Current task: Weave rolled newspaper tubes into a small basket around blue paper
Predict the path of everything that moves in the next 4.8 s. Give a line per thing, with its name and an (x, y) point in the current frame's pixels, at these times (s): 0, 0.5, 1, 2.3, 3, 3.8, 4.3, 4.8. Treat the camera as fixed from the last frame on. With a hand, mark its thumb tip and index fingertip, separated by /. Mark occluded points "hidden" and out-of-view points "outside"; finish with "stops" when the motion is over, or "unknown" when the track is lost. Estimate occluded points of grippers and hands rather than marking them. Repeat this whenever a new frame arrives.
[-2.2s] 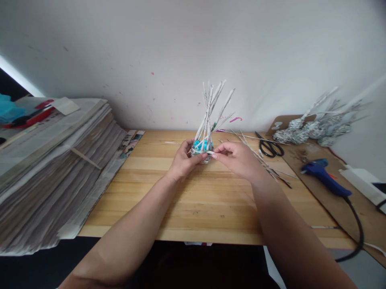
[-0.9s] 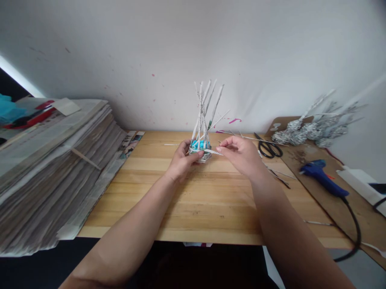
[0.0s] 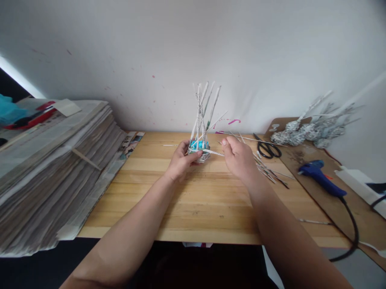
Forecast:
woven newspaper basket with blue paper core: (199, 150) (189, 146) (187, 145) (188, 146) (192, 144) (194, 148) (199, 150) (198, 150)
long rolled newspaper weaving tube: (221, 155) (267, 189) (265, 188) (261, 186) (257, 182) (260, 181) (263, 183) (263, 184)
left hand: (204, 151)/(196, 143) (196, 145)/(184, 138) (194, 144)/(183, 138) (194, 145)/(184, 139) (200, 149)/(189, 136) (191, 142)/(191, 140) (196, 146)/(195, 142) (197, 147)/(195, 141)
right hand: (223, 141)/(224, 151) (223, 140)/(220, 143) (210, 146)/(213, 156) (194, 159)/(198, 168) (186, 240)/(194, 252) (199, 146)/(203, 144) (205, 148)/(207, 148) (205, 148)/(207, 149)

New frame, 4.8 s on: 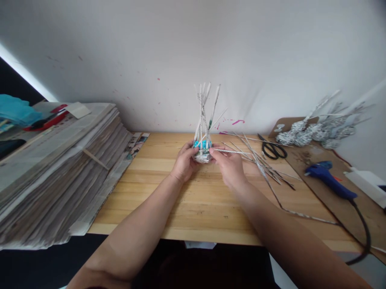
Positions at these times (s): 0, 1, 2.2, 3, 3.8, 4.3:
long rolled newspaper weaving tube: (268, 185) (267, 185) (268, 181) (272, 177) (273, 179) (264, 183)
right hand: (209, 148)/(212, 149) (207, 149)/(209, 148) (211, 146)/(213, 148) (212, 147)/(217, 150) (214, 146)/(218, 150) (207, 150)/(211, 164)

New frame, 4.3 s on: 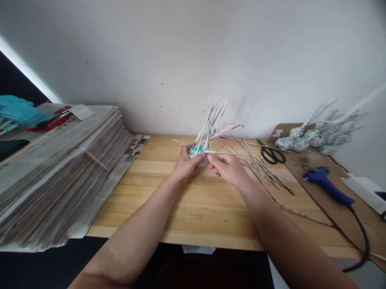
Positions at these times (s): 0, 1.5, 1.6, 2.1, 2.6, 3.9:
woven newspaper basket with blue paper core: (200, 154) (211, 163) (211, 163) (204, 156) (201, 156) (202, 160)
long rolled newspaper weaving tube: (264, 187) (312, 236) (312, 236) (307, 232) (306, 233) (311, 234)
left hand: (207, 153)/(196, 146) (216, 173)/(211, 158) (216, 172)/(211, 157) (210, 161)/(201, 150) (210, 156)/(200, 150) (200, 153)/(201, 150)
right hand: (208, 154)/(211, 167) (213, 154)/(215, 152) (213, 153)/(215, 153) (213, 155)/(219, 152) (211, 158)/(212, 155) (212, 159)/(212, 158)

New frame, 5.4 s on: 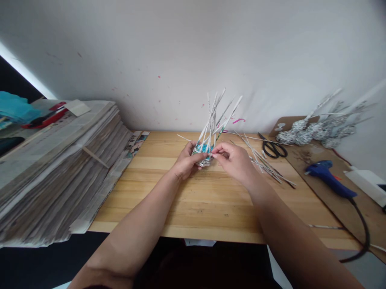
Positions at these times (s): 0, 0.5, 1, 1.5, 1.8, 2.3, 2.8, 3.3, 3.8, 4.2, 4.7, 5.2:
woven newspaper basket with blue paper core: (203, 154) (202, 152) (198, 150) (204, 157) (201, 153) (200, 154) (200, 152) (192, 147) (200, 153) (199, 156) (201, 155) (205, 156)
long rolled newspaper weaving tube: (312, 226) (294, 214) (273, 179) (271, 192) (270, 189) (259, 174) (276, 170) (281, 122) (279, 155) (276, 163) (274, 163) (279, 169)
left hand: (210, 154)/(201, 147) (207, 152)/(199, 145) (203, 147)/(194, 143) (210, 158)/(203, 149) (205, 153)/(199, 146) (204, 152)/(198, 146) (204, 151)/(196, 146) (193, 144)/(186, 142) (205, 151)/(197, 146) (207, 153)/(197, 147) (208, 155)/(199, 147) (213, 161)/(204, 148)
right hand: (214, 154)/(212, 155) (214, 152)/(212, 152) (219, 146)/(215, 138) (209, 151)/(213, 152) (210, 148)/(216, 148) (206, 159)/(211, 153) (239, 129)/(223, 136) (242, 130)/(244, 111) (211, 151)/(206, 152) (209, 154)/(204, 157) (211, 153)/(208, 156) (211, 151)/(213, 154)

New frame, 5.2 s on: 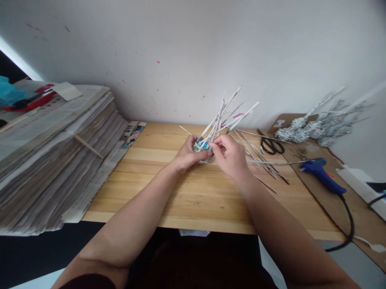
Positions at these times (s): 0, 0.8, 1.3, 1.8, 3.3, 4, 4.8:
long rolled newspaper weaving tube: (277, 164) (301, 145) (293, 184) (290, 187) (288, 180) (292, 180) (288, 189)
left hand: (212, 154)/(203, 141) (206, 141)/(196, 135) (207, 143)/(198, 136) (205, 145)/(199, 139) (211, 143)/(205, 140) (214, 150)/(205, 139) (206, 135)/(204, 137)

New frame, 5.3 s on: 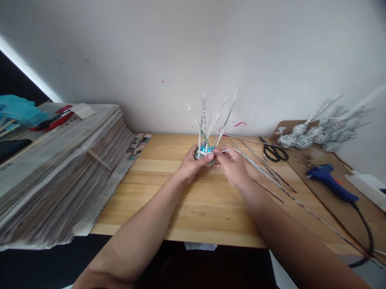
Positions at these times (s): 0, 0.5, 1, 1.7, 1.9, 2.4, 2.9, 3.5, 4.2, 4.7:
long rolled newspaper weaving tube: (294, 200) (296, 192) (260, 223) (291, 165) (289, 148) (283, 174) (282, 174) (278, 169) (279, 168) (285, 167)
left hand: (214, 154)/(208, 149) (213, 153)/(208, 149) (215, 159)/(211, 153) (212, 153)/(208, 150) (208, 150)/(203, 148) (211, 152)/(205, 150) (209, 152)/(208, 149) (205, 155)/(205, 151) (210, 150)/(207, 148) (210, 153)/(206, 146)
right hand: (213, 149)/(215, 153) (213, 155)/(213, 156) (210, 156)/(212, 155) (219, 144)/(216, 154) (212, 151)/(210, 147) (211, 155)/(211, 154) (208, 157)/(212, 159) (208, 160)/(210, 158) (209, 157)/(209, 154) (209, 156)/(209, 155)

